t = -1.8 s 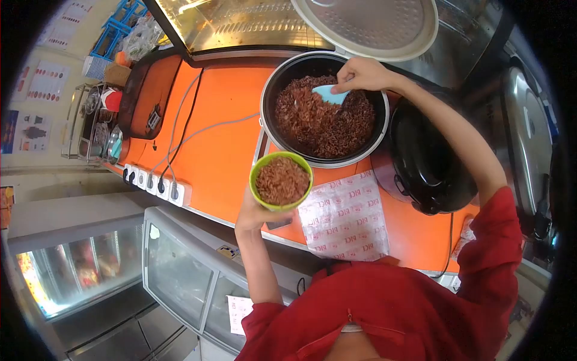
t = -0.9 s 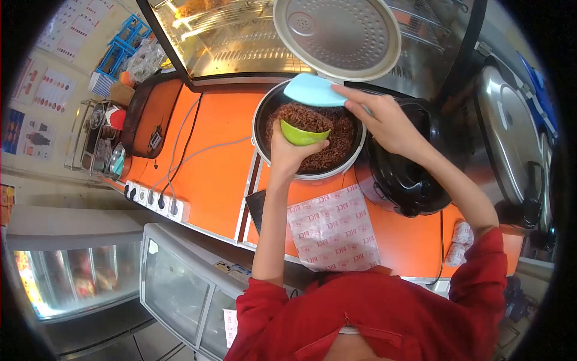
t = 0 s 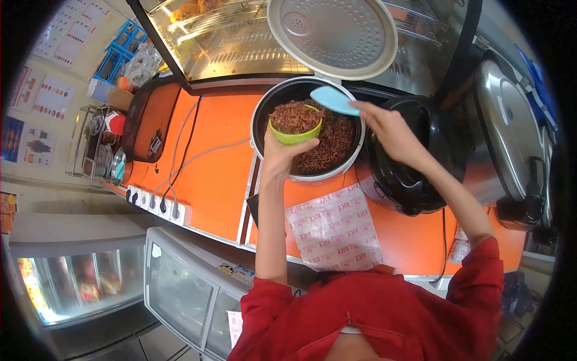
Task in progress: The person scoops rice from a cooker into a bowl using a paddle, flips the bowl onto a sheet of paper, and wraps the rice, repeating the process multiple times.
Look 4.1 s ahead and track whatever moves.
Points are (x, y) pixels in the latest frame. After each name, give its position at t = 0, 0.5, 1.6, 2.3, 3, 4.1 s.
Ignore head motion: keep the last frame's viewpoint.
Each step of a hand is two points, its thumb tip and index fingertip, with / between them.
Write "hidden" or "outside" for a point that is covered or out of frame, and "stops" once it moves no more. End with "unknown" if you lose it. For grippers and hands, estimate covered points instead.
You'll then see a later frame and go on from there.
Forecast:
small green bowl: (296, 128) (291, 132) (275, 203) (276, 158) (295, 135) (254, 187)
light blue rice paddle: (339, 102) (320, 98) (311, 146) (314, 101) (308, 117) (296, 132)
molded portion of red rice: (295, 118) (286, 126) (275, 201) (276, 150) (294, 133) (253, 185)
left hand: (317, 144)/(289, 106) (297, 160)/(291, 113) (287, 230)/(267, 173) (298, 170)/(273, 144) (320, 141)/(287, 111) (276, 207)/(254, 166)
right hand: (363, 113)/(353, 102) (343, 117)/(333, 99) (318, 143)/(312, 132) (325, 100)/(325, 86) (338, 124)/(326, 112) (304, 129)/(305, 118)

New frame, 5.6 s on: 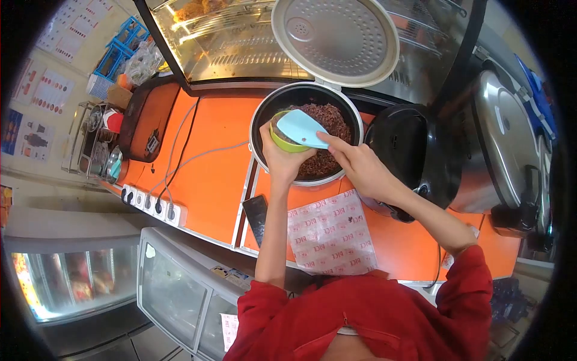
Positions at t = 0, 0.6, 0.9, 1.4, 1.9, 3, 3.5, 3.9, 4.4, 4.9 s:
small green bowl: (288, 136) (273, 129) (277, 148) (339, 247) (323, 251) (404, 242) stops
light blue rice paddle: (308, 131) (325, 107) (316, 150) (328, 222) (328, 222) (328, 222) (328, 222) (328, 222) (328, 222) hidden
white wrapping paper with red print: (331, 234) (331, 234) (331, 234) (331, 234) (331, 234) (329, 242) (332, 247) (332, 247) (332, 246) (329, 236)
molded portion of red rice: (281, 132) (272, 122) (275, 144) (331, 248) hidden (325, 255) (325, 255) (325, 255) (325, 255) hidden
left hand: (317, 145)/(282, 118) (298, 132)/(258, 118) (311, 166)/(275, 133) (321, 270)/(297, 232) (307, 232)/(301, 211) (294, 232)/(290, 229) (280, 243)/(278, 237) (325, 262)/(326, 249) (330, 265)/(326, 253) (317, 254)/(316, 241)
right hand: (334, 149)/(324, 135) (347, 120)/(338, 110) (321, 128)/(311, 127) (338, 235)/(327, 228) (321, 260)/(314, 241) (326, 227)/(322, 224) (338, 255)/(328, 248) (348, 276)/(343, 271) (346, 276)/(344, 271) (336, 239)/(330, 233)

